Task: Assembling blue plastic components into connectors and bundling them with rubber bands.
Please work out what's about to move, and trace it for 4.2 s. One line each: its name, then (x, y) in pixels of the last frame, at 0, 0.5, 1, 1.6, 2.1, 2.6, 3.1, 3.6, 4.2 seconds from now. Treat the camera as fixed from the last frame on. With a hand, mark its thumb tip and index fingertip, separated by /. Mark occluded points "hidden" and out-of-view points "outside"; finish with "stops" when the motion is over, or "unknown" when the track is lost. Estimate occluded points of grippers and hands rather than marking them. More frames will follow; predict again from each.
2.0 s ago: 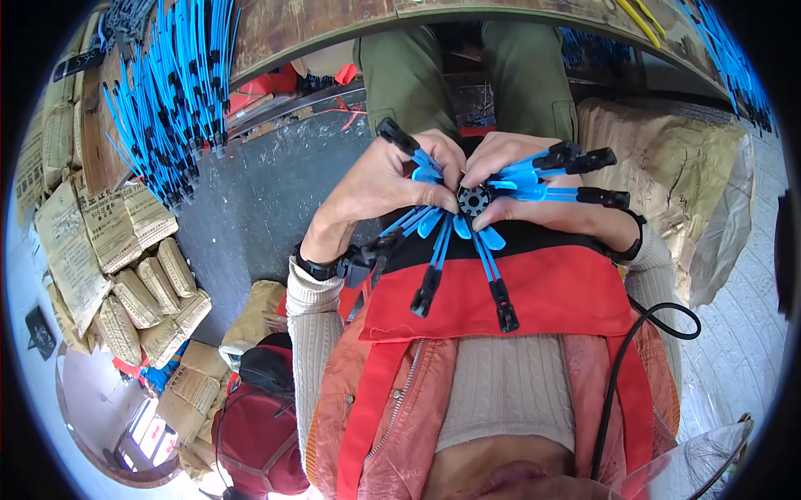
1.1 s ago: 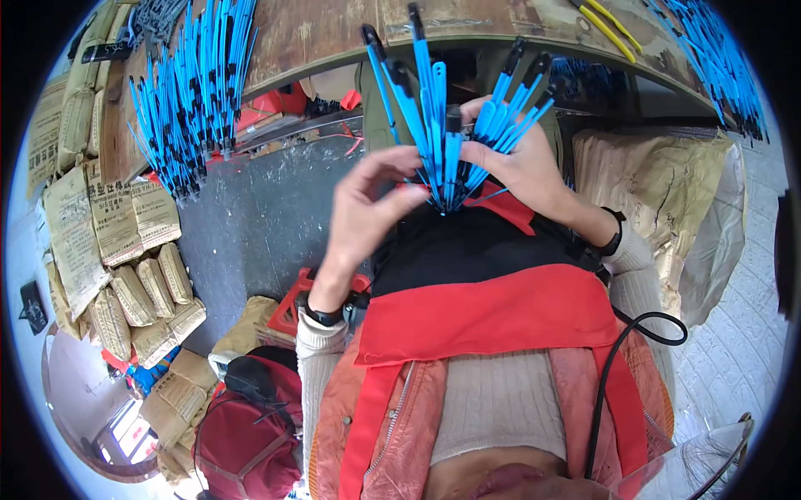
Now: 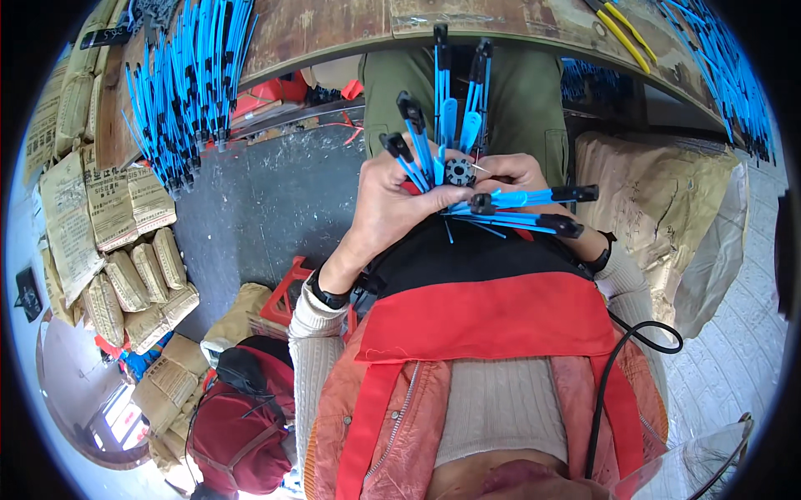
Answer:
blue rib assembly with gray hub: (459, 175) (445, 131) (424, 111) (412, 240) (407, 249) (412, 223) (402, 225) (392, 196) (358, 179)
yellow-handled pliers: (618, 29) (618, 29) (622, 9) (506, 230) (488, 238) (499, 216) (475, 220) (459, 186) (393, 167)
left hand: (459, 189)/(458, 163) (459, 147)/(456, 126) (438, 110)/(426, 100) (454, 255)/(455, 205) (451, 264)/(451, 216) (456, 242)/(446, 196) (446, 250)/(436, 198) (436, 228)/(426, 174) (393, 210)/(388, 155)
right hand: (475, 189)/(468, 187) (515, 127)/(517, 114) (621, 32)/(626, 20) (527, 216)/(493, 187) (513, 220)/(481, 192) (533, 205)/(495, 166) (500, 199)/(467, 163) (497, 209)/(485, 164) (456, 199)/(439, 148)

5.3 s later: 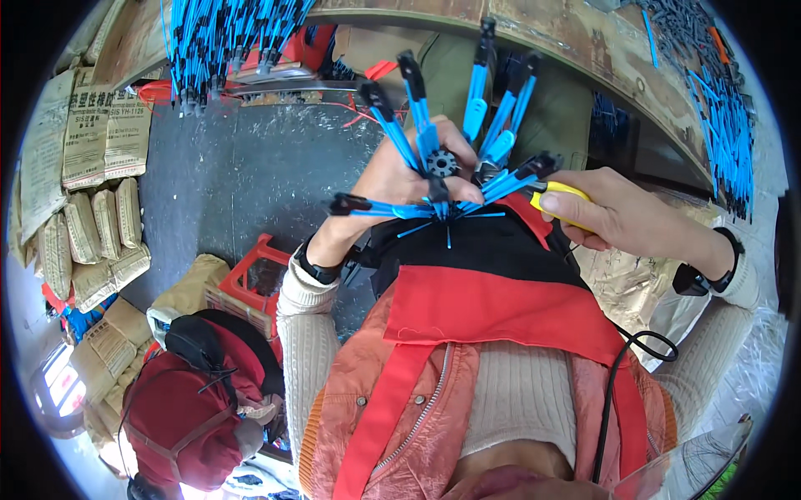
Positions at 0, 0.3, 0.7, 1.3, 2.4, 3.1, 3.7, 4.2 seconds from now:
blue rib assembly with gray hub: (443, 166) (473, 173) (351, 46) hidden hidden hidden hidden hidden
yellow-handled pliers: (536, 190) (554, 196) (606, 61) (570, 58) (614, 49) stops
left hand: (479, 202)/(464, 164) (485, 201)/(476, 170) (390, 34)/(369, 28) outside (605, 202)/(611, 203) (599, 193)/(605, 193) (579, 170)/(585, 171) (559, 161)/(567, 160)
right hand: (543, 200)/(569, 225) (543, 211)/(582, 231) (619, 70)/(591, 91) (584, 52)/(566, 71) unknown

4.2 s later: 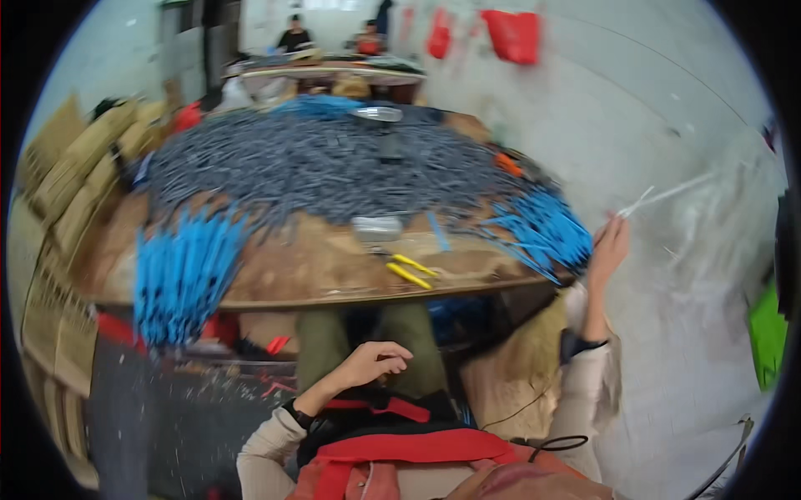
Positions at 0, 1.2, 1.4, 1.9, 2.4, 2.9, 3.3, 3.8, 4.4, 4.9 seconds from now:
bundle of blue rib assemblies: (185, 275) (185, 275) (185, 275) (185, 275) (188, 294) (204, 291) (204, 212) (250, 211) (245, 268) (338, 375)
white tying strap: (651, 200) (301, 345) (260, 343) (169, 298) (212, 278) (214, 277) (222, 234) (267, 268) (323, 249) (393, 353)
left hand: (392, 369)/(400, 365) (251, 380)/(270, 368) (201, 393)/(219, 380) (122, 316)/(129, 321) (154, 301)/(155, 314) (177, 290)/(188, 286) (165, 223)/(175, 216) (200, 238)/(209, 232) (218, 295)/(223, 272) (316, 299)/(332, 315)
right hand: (615, 220)/(602, 217) (299, 353)/(285, 360) (259, 339)/(254, 349) (174, 287)/(174, 294) (232, 270)/(239, 283) (229, 255)/(227, 267) (254, 176)/(250, 191) (302, 194)/(294, 209) (314, 217)/(304, 231) (388, 366)/(388, 366)

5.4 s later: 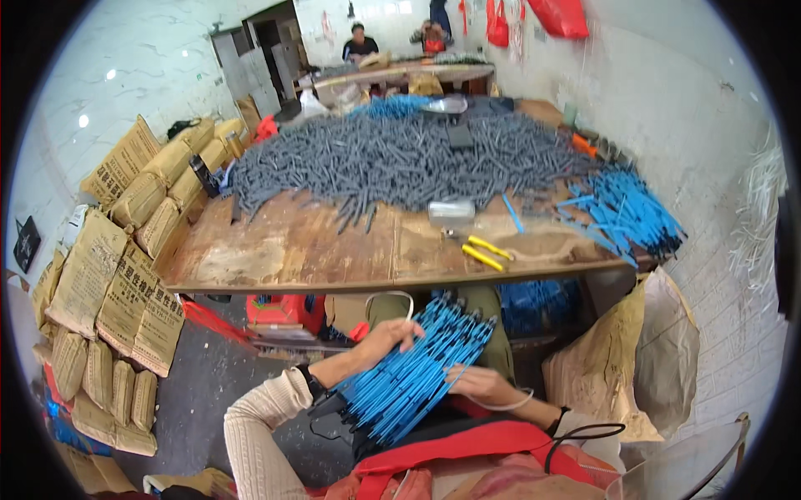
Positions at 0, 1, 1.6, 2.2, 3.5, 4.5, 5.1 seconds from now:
bundle of blue rib assemblies: (416, 369) (405, 348) (396, 352) (411, 354) (420, 363) (393, 376) (386, 373)
white tying strap: (448, 381) (456, 364) (418, 327) (431, 342) (412, 367) (408, 344) (396, 345)
left hand: (412, 319)/(419, 334) (421, 320)/(431, 328) (420, 325)/(434, 337) (418, 317)/(421, 328) (400, 331)/(396, 348) (398, 332)/(398, 347) (385, 336)/(386, 350)
right hand: (454, 394)/(451, 384) (458, 360)/(460, 350) (402, 312)/(399, 310) (464, 364)/(461, 365) (467, 376)/(466, 384) (393, 312)/(397, 322) (422, 343)/(423, 353)

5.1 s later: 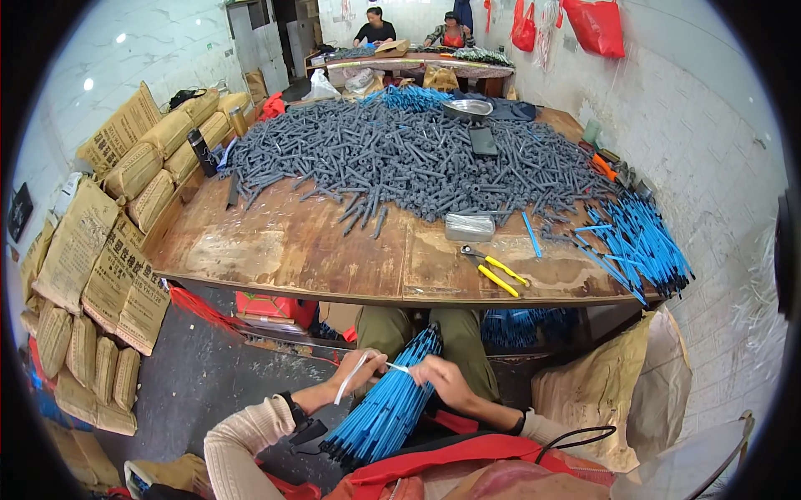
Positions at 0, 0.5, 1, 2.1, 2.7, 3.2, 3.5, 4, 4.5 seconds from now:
bundle of blue rib assemblies: (388, 403) (393, 400) (386, 394) (389, 399) (394, 394) (402, 386) (409, 385) (410, 390) (406, 391)
white tying strap: (396, 366) (403, 368) (400, 369) (406, 364) (415, 368) (407, 371) (424, 375) (412, 374) (419, 380)
left hand: (384, 356)/(384, 369) (401, 348)/(399, 350) (393, 369)/(395, 373) (391, 370)/(388, 367) (404, 352)/(398, 369) (387, 349)/(379, 363) (418, 362)/(412, 368) (403, 377)/(406, 374) (410, 374)/(406, 370)
right hand: (424, 369)/(424, 379) (421, 350)/(419, 349) (413, 392)/(409, 387) (435, 361)/(437, 361) (452, 351)/(451, 368) (458, 371)/(459, 388) (454, 379)/(454, 395) (431, 368)/(428, 357) (426, 406)/(426, 399)

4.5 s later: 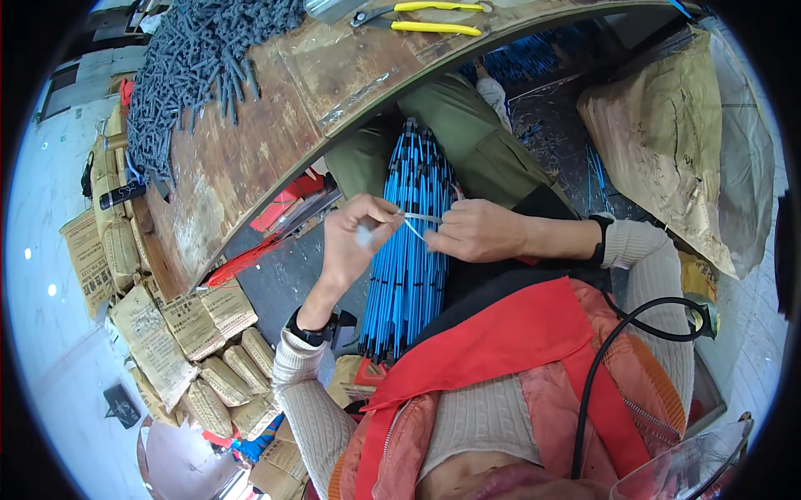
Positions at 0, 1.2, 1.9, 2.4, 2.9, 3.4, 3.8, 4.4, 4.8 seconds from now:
bundle of blue rib assemblies: (408, 244) (409, 256) (419, 255) (459, 105) (433, 95) hidden hidden hidden hidden
white tying strap: (416, 219) (409, 216) (384, 233) hidden hidden hidden hidden hidden hidden
left hand: (400, 220)/(390, 220) (396, 220)/(383, 221) (356, 245)/(361, 240) (327, 206)/(330, 198) (362, 227)/(365, 221) (373, 215)/(376, 210) (374, 214)/(377, 209) (380, 206)/(382, 201) (381, 196)/(384, 189)
right hand: (444, 245)/(439, 238) (439, 207)/(442, 202) (457, 248)/(389, 256) (482, 106)/(439, 86) (491, 31)/(486, 15) (485, 39)/(482, 22) (485, 48)/(480, 32) unknown

